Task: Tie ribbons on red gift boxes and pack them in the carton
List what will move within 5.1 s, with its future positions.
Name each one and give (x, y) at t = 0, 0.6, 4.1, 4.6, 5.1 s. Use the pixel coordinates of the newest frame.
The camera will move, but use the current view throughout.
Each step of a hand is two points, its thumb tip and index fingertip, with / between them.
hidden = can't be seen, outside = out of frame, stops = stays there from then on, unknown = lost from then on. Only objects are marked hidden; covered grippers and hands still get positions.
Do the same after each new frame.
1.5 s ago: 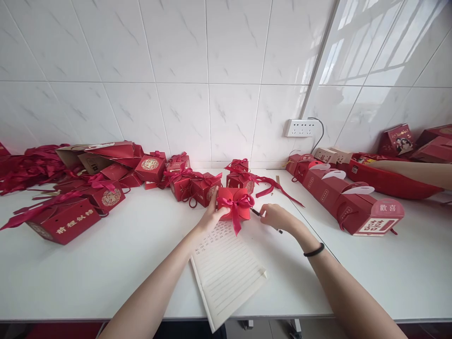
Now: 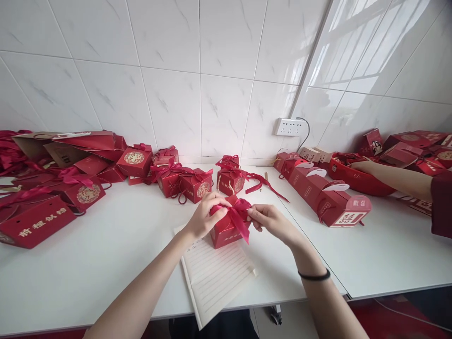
red gift box with ribbon bow: (229, 222) (231, 227) (239, 230) (238, 230) (245, 235)
left hand: (229, 208)/(233, 210) (236, 218)/(236, 221) (242, 228)/(240, 229) (241, 228)/(241, 229) (245, 233)/(244, 235)
right hand: (246, 209)/(251, 224) (246, 239)/(250, 255) unknown

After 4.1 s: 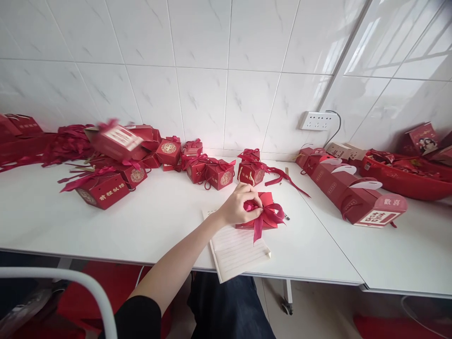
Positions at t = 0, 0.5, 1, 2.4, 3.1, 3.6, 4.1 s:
red gift box with ribbon bow: (259, 212) (258, 212) (265, 216) (272, 219) stops
left hand: (261, 211)/(260, 211) (261, 211)/(260, 211) (265, 214)/(264, 216) (274, 215)/(272, 219) (272, 208)/(270, 215) (272, 211)/(269, 216) (270, 212)/(271, 210)

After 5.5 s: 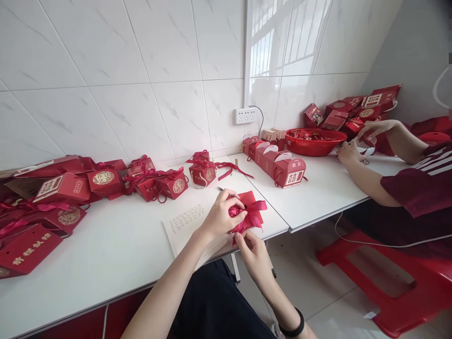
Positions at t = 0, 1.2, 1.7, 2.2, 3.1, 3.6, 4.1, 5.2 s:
red gift box with ribbon bow: (245, 212) (248, 214) (250, 212) (253, 211) (259, 221) (263, 224) (263, 222) (268, 226)
left hand: (243, 210)/(243, 210) (245, 213)/(245, 214) (248, 212)/(247, 215) (250, 212)/(251, 214) (247, 216)/(251, 211) (258, 220)/(257, 227) (255, 216)/(251, 217) (264, 226)/(266, 227)
right hand: (237, 231)/(240, 247) (260, 224)/(266, 240) (263, 229)/(270, 244) (272, 237)/(280, 252) (269, 220)/(276, 212) (273, 224)/(281, 216) (275, 225)/(282, 217) (291, 240)/(292, 265)

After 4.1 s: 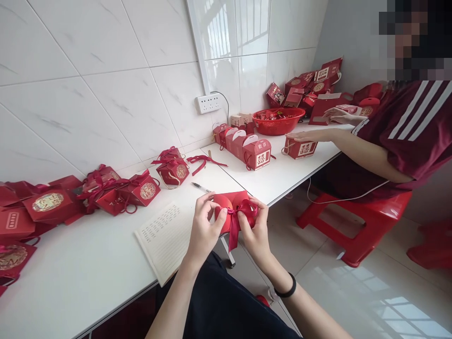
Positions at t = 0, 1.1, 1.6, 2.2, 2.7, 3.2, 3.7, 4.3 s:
red gift box with ribbon bow: (232, 212) (238, 213) (240, 215) stops
left hand: (224, 208)/(221, 209) (235, 214)/(237, 216) (237, 214)/(238, 217) (238, 213)/(239, 216) (238, 214)/(241, 217) (241, 213)/(241, 217) (242, 212)/(242, 216) (239, 209)/(231, 204)
right hand: (244, 212)/(249, 203) (258, 222)/(263, 244) (256, 234)/(264, 247) (239, 243)/(242, 263) (232, 245)/(235, 260) (265, 233)/(260, 255) (258, 237)/(270, 255) (248, 200)/(263, 211)

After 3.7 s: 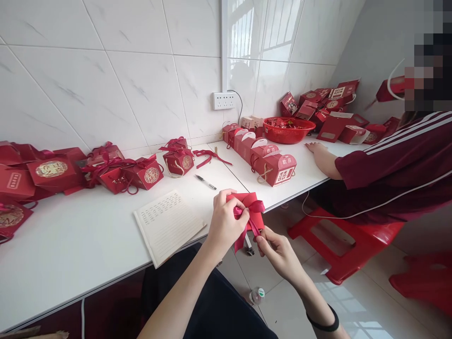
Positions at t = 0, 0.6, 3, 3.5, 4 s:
red gift box with ribbon bow: (245, 214) (244, 213) (244, 220) (236, 210) (225, 213)
left hand: (244, 210)/(244, 213) (242, 206)/(236, 200) (228, 206)/(224, 218) (237, 217)/(214, 191) (218, 249)/(201, 180)
right hand: (257, 235)/(265, 254) (253, 199)/(265, 212) unknown

